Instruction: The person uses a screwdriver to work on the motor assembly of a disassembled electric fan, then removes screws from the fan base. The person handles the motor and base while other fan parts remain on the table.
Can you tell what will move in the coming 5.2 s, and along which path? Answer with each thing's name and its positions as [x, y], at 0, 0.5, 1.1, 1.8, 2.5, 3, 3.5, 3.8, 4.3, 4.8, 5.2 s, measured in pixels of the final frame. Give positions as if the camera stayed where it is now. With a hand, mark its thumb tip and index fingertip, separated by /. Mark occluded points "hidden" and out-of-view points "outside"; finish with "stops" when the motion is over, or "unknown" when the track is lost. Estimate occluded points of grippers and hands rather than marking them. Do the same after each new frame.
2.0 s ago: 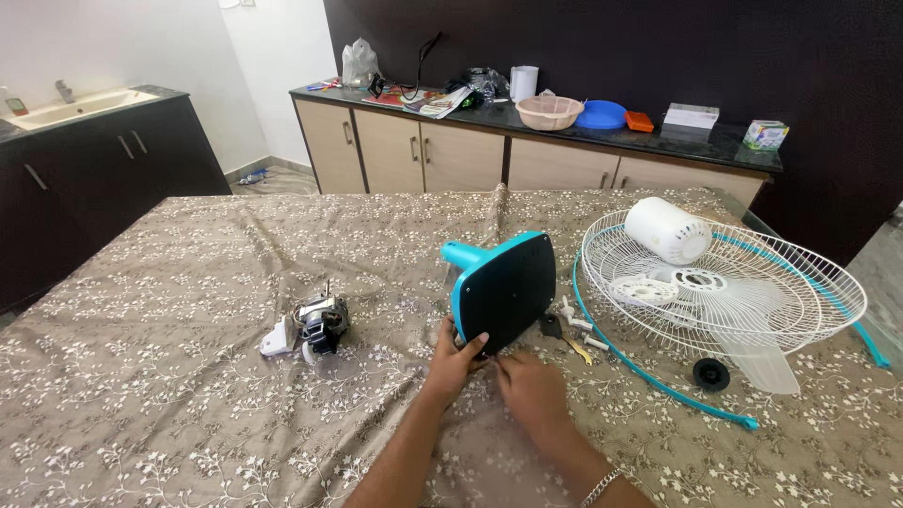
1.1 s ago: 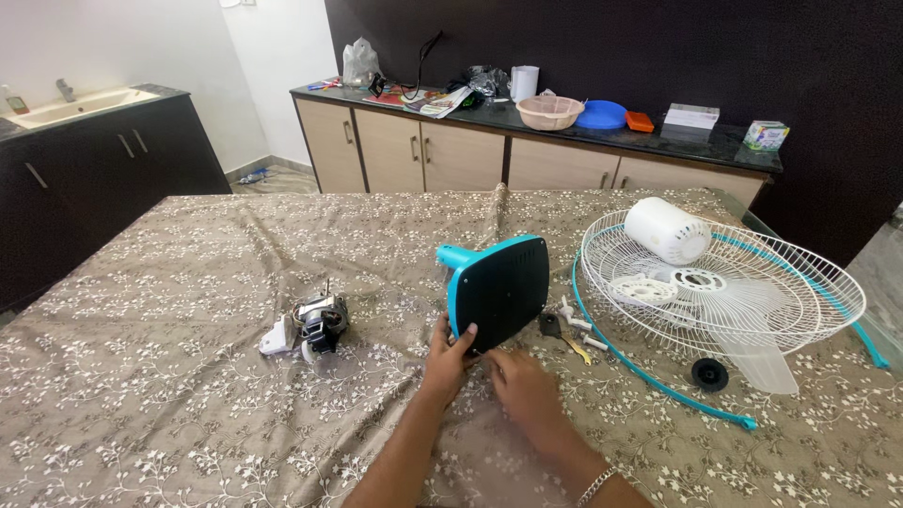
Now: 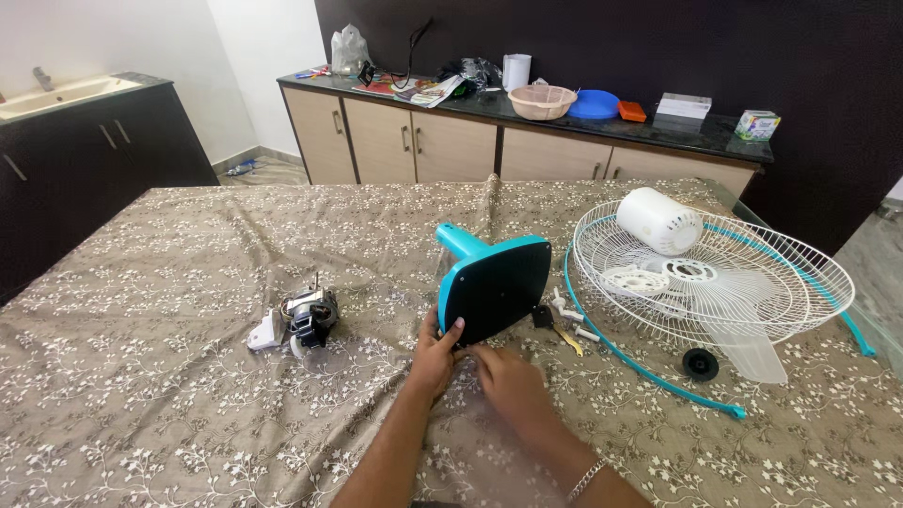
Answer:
teal fan base with black bottom plate: [495, 289] [489, 288] [491, 285] [491, 286] [483, 278] [492, 281] [493, 280] [492, 284] [475, 287] stops
green-handled screwdriver: [478, 360] [478, 361] [484, 361] [484, 358] [478, 353] [492, 354] [472, 347] [476, 343] [550, 329] [554, 329] [565, 335]
left hand: [458, 322]/[446, 303] [452, 315]/[437, 299] [456, 314]/[444, 297] [457, 316]/[444, 299] [444, 313]/[426, 302] [458, 320]/[445, 304] [462, 323]/[449, 309] [454, 317]/[441, 302] [426, 310]/[416, 298] stops
right hand: [477, 366]/[473, 348] [479, 369]/[475, 351] [473, 368]/[469, 356] [476, 361]/[478, 349] [473, 364]/[472, 350] [478, 351]/[487, 347] [466, 349]/[477, 350] [468, 353]/[478, 339] [537, 339]/[544, 335] [547, 340]/[552, 330] [555, 342]/[558, 336]

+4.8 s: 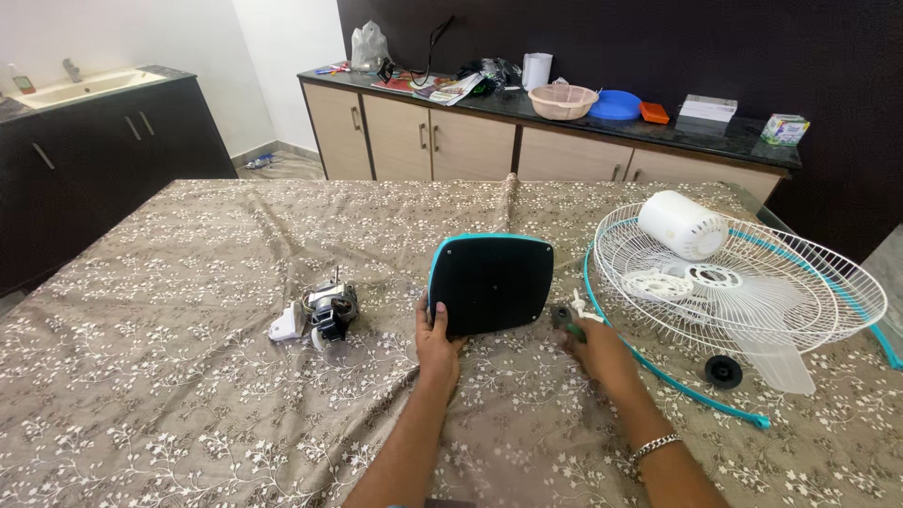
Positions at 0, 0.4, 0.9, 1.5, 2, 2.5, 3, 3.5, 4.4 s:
teal fan base with black bottom plate: [491, 285] [490, 285] [491, 283] [489, 281] [480, 278] [481, 276] [473, 281] [450, 273] [438, 285]
green-handled screwdriver: [573, 329] [584, 335] [580, 338] [556, 339] [566, 342] [560, 325] [541, 332] [576, 353] [520, 331]
left hand: [438, 304]/[431, 293] [438, 304]/[430, 293] [437, 303]/[429, 292] [432, 304]/[424, 294] [445, 305]/[432, 295] [435, 303]/[431, 296] [476, 321]/[448, 305] [476, 305]/[456, 296] [471, 309]/[466, 303]
right hand: [566, 340]/[571, 330] [574, 342]/[577, 337] [584, 350]/[579, 340] [552, 347]/[549, 335] [562, 359]/[561, 351] [534, 331]/[550, 309] [518, 337]/[526, 324] [570, 377]/[569, 370] [525, 333]/[524, 332]

